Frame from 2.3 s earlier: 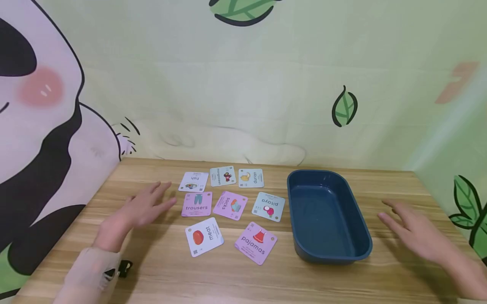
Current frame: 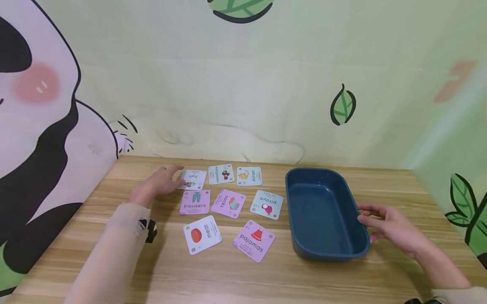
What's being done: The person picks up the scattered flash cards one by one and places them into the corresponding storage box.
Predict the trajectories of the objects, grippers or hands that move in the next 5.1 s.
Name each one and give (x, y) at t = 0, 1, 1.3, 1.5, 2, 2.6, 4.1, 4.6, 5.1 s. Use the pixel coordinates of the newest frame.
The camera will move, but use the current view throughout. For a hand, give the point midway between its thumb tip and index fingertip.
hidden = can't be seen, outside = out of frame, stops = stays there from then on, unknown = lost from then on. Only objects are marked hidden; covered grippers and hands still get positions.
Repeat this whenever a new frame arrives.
white fish flash card: (193, 180) (192, 180) (190, 181) (187, 180) (186, 181) (191, 171) (245, 179) (278, 196) (301, 210)
pink trousers flash card: (195, 202) (195, 202) (195, 202) (195, 202) (195, 202) (201, 200) (215, 209) stops
left hand: (187, 171) (189, 175) (186, 176) (183, 174) (179, 173) (181, 163) (229, 171) (260, 185) (281, 195)

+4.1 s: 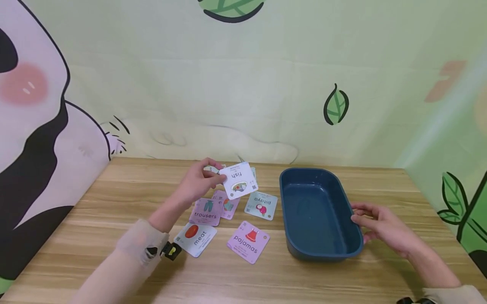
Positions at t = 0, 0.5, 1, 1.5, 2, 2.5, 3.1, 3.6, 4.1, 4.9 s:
white fish flash card: (239, 180) (272, 196) (296, 210) (307, 215) (307, 220) (303, 229) stops
left hand: (223, 172) (254, 185) (275, 195) (287, 198) (291, 203) (290, 202) (283, 189) (263, 185) (242, 188) (210, 197)

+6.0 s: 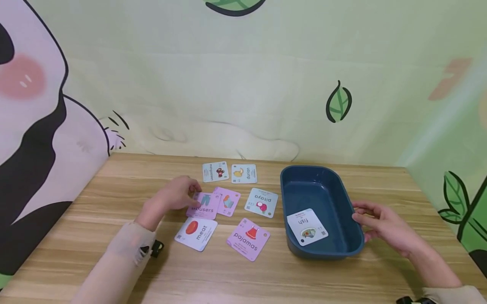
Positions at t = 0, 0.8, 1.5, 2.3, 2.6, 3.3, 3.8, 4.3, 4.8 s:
pink trousers flash card: (204, 206) (199, 201) (198, 198) (211, 189) (221, 191) (247, 192) (265, 198) (282, 204) (296, 202)
left hand: (202, 194) (196, 191) (192, 185) (201, 178) (210, 180) (232, 182) (247, 187) (264, 190) (278, 189)

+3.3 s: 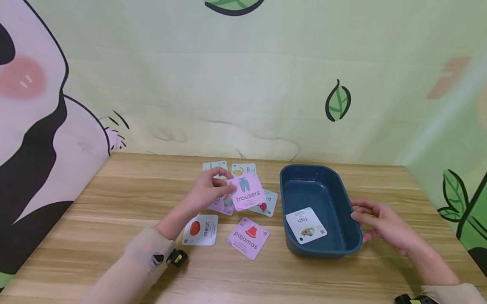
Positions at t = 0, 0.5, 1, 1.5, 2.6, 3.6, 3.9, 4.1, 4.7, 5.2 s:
pink trousers flash card: (247, 191) (265, 197) (281, 203) (296, 201) (304, 214) stops
left hand: (232, 181) (247, 186) (264, 189) (278, 188) (290, 198) (286, 187) (277, 181) (269, 181) (247, 184) (232, 193)

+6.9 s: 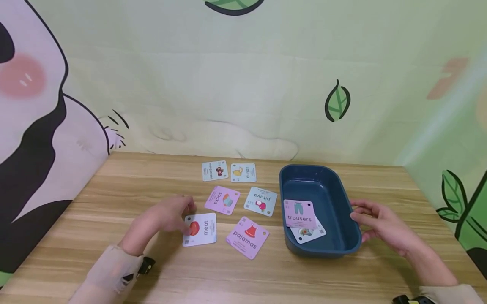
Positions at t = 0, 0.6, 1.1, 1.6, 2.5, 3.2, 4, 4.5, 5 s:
white meat flash card: (199, 229) (200, 228) (200, 225) (203, 223) (220, 208) (248, 201) (292, 207) (304, 215) (302, 221)
left hand: (196, 217) (193, 217) (194, 213) (197, 206) (207, 195) (232, 190) (272, 193) (286, 199) (287, 206)

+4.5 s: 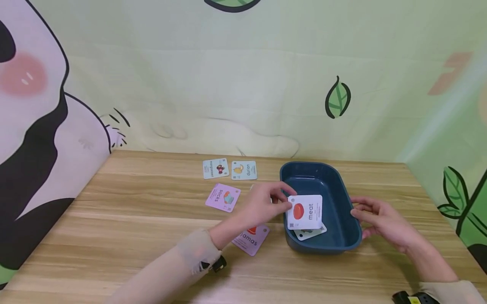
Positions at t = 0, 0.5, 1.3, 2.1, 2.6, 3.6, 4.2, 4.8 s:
left hand: (287, 196) (287, 203) (275, 195) (240, 183) (225, 183) (221, 187) stops

